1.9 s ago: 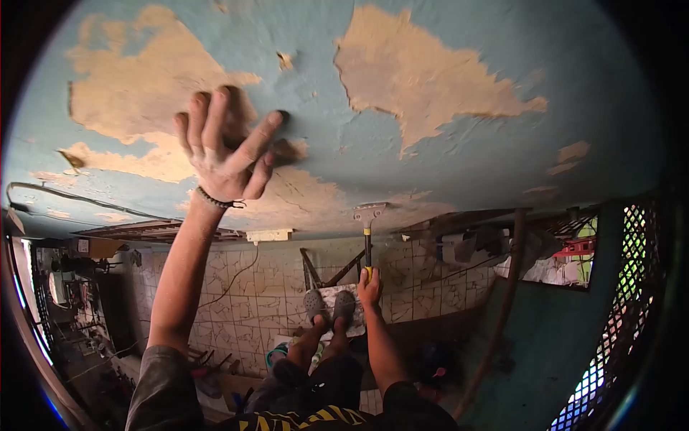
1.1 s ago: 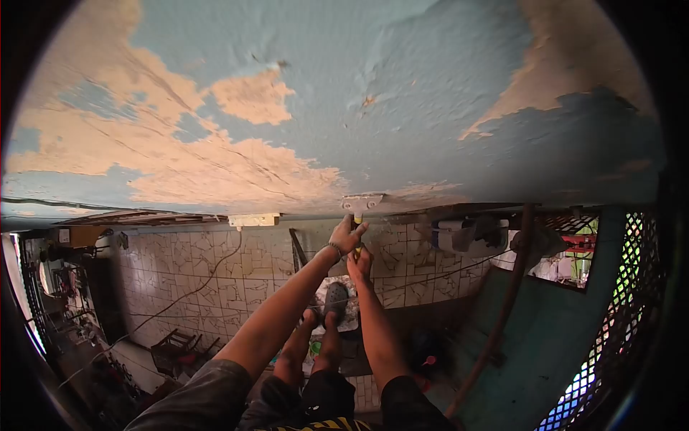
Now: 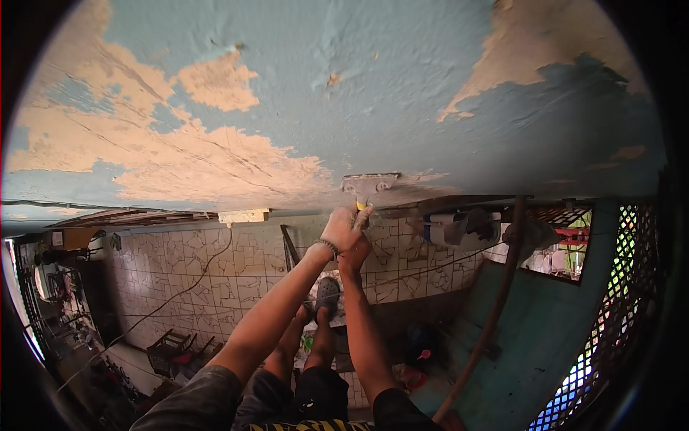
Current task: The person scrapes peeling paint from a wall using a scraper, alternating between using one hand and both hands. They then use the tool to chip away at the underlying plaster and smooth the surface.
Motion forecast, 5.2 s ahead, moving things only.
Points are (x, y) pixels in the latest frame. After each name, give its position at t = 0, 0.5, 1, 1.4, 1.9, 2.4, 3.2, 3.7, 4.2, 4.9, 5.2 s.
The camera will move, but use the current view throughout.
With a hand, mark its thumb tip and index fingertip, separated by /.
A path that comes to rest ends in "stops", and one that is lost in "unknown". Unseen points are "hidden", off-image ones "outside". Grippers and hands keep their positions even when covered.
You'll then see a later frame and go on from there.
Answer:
paint scraper with yellow and black handle: (361, 208) (366, 206) (422, 166) (393, 171) (339, 186) (214, 82) hidden hidden hidden hidden hidden
left hand: (371, 210)/(360, 215) (378, 223)/(362, 218) (412, 232)/(468, 179) (426, 200)/(414, 212) (383, 239)/(329, 243) unknown
right hand: (340, 229)/(347, 227) (343, 248)/(352, 239) (373, 282)/(392, 257) (373, 296)/(394, 273) (341, 317)/(357, 293) (265, 371)/(279, 339) unknown

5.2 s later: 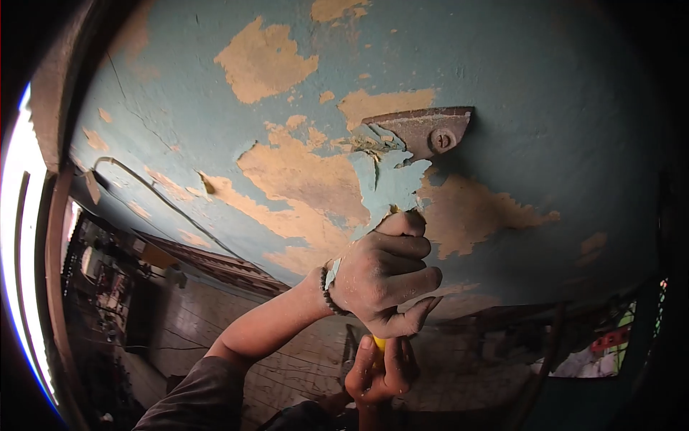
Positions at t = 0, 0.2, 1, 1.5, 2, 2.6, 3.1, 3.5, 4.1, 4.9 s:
paint scraper with yellow and black handle: (401, 207) (411, 194) (448, 196) (473, 203) (473, 204) (430, 259) (422, 284) (422, 285) (390, 297) (390, 287)
left hand: (424, 301)/(431, 280) (431, 289)/(434, 271) (435, 309)/(436, 294) (352, 205)/(370, 181) (353, 208)/(370, 177) (355, 214)/(374, 185) (358, 212)/(376, 186) (357, 214)/(371, 184) (343, 267)/(335, 250) (394, 291)/(386, 284)
right hand: (368, 345)/(388, 322) (377, 328)/(398, 308) (394, 349)/(427, 325) (421, 332)/(457, 305) (419, 332)/(449, 305) (402, 327)/(421, 309) (404, 339)/(418, 326) (410, 339)/(423, 325) (388, 334)/(395, 327) (365, 328)/(375, 327)

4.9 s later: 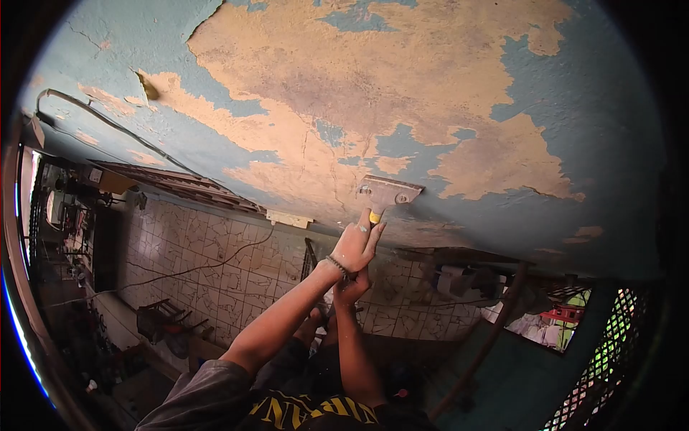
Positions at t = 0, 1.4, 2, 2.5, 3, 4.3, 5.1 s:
paint scraper with yellow and black handle: (375, 219) (377, 212) (391, 212) (417, 208) (447, 203) (492, 190) (465, 185)
left hand: (381, 226)/(371, 215) (389, 221)/(380, 210) (399, 227)/(390, 224) (420, 230)/(423, 204) (460, 225)/(454, 209) (521, 217)/(514, 201) (501, 207)/(472, 233)
right hand: (341, 264)/(351, 263) (343, 269)/(346, 269) (359, 280)/(361, 273) (377, 278)/(380, 271) (397, 288)/(397, 276) (417, 329)/(444, 297) (402, 320)/(424, 291)

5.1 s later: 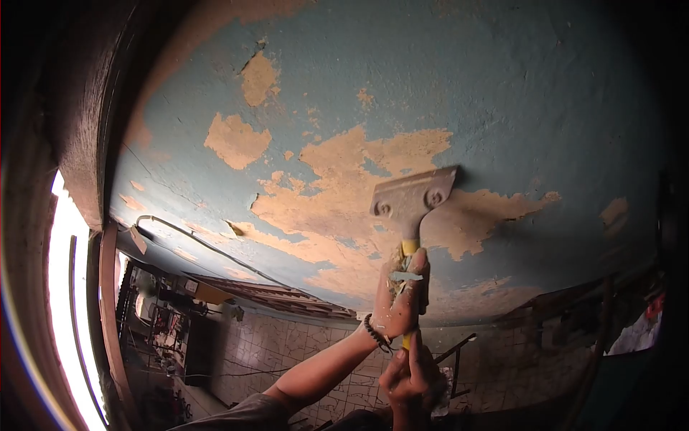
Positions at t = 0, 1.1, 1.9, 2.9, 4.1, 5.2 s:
paint scraper with yellow and black handle: (410, 248) (336, 193) (298, 197) (265, 200) (188, 148) (266, 215)
left hand: (419, 253)/(422, 277) (343, 202)/(362, 219) (295, 203)/(325, 222) (261, 205)/(282, 220) (176, 148)/(209, 162) (261, 217)/(279, 235)
right hand: (402, 352)/(416, 329) (365, 346)/(376, 314) (336, 348)/(340, 318) (308, 329)/(305, 295) (238, 313)/(230, 265) (284, 336)/(288, 305)

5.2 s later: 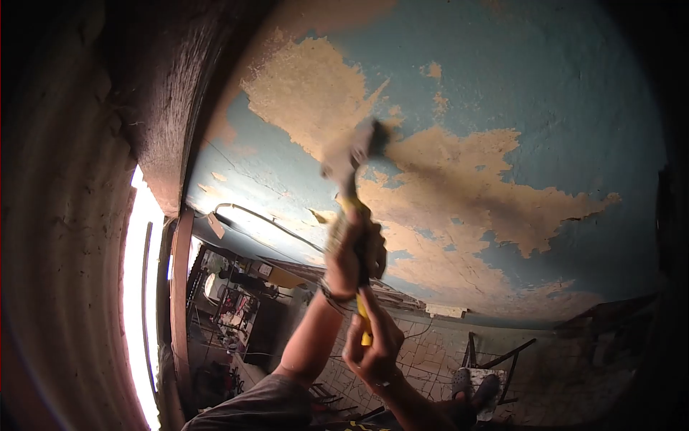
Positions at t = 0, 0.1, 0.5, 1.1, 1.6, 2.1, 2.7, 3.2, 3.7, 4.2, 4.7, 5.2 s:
paint scraper with yellow and black handle: (351, 205) (378, 233) (370, 214) (407, 235) (414, 241) (409, 227) (420, 229) (413, 234) (401, 233) (392, 227) (367, 201) (394, 184)
left hand: (348, 207)/(363, 224) (380, 236)/(388, 247) (375, 216)/(388, 231) (414, 240)/(419, 256) (420, 246)/(423, 259) (416, 234)/(423, 251) (427, 232)/(432, 249) (418, 236)/(426, 253) (405, 234)/(413, 250) (391, 225)/(406, 239) (368, 201)/(385, 221) (401, 187)/(412, 218)
right hand: (358, 318)/(366, 289) (382, 323)/(391, 300) (390, 312)/(396, 289) (409, 322)/(418, 302) (418, 326)/(426, 308) (422, 321)/(430, 300) (423, 321)/(434, 300) (419, 325)/(428, 303) (407, 326)/(414, 305) (406, 319)/(412, 296) (389, 310)/(394, 284) (409, 307)/(420, 279)

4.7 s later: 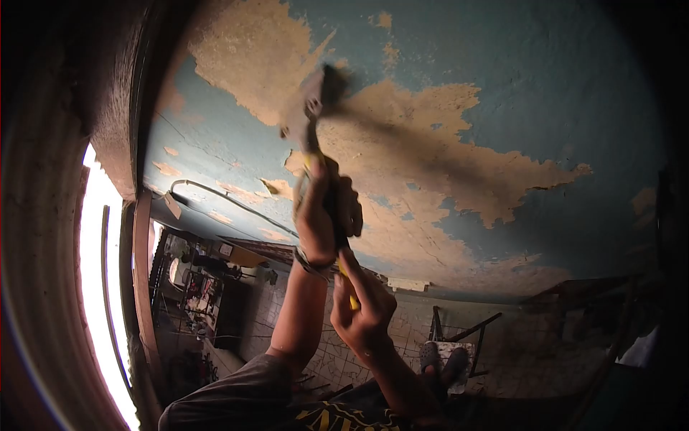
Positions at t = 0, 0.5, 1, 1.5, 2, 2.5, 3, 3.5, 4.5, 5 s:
paint scraper with yellow and black handle: (314, 162) (341, 141) (343, 134) (363, 162) (358, 167) (364, 161) (353, 138) (356, 150) (398, 157) (397, 157)
left hand: (314, 160)/(333, 182) (348, 141)/(361, 176) (353, 133)/(366, 170) (367, 160)/(383, 188) (356, 157)/(372, 185) (371, 159)/(381, 186) (356, 133)/(374, 160) (354, 142)/(375, 173) (423, 241)/(423, 217) (414, 262)/(414, 231)
right hand: (343, 280)/(346, 251) (363, 276)/(373, 244) (366, 287)/(376, 252) (378, 304)/(388, 271) (370, 302)/(379, 270) (374, 312)/(392, 277) (373, 304)/(390, 271) (361, 318)/(381, 282) (400, 312)/(423, 281) (390, 330)/(412, 296)

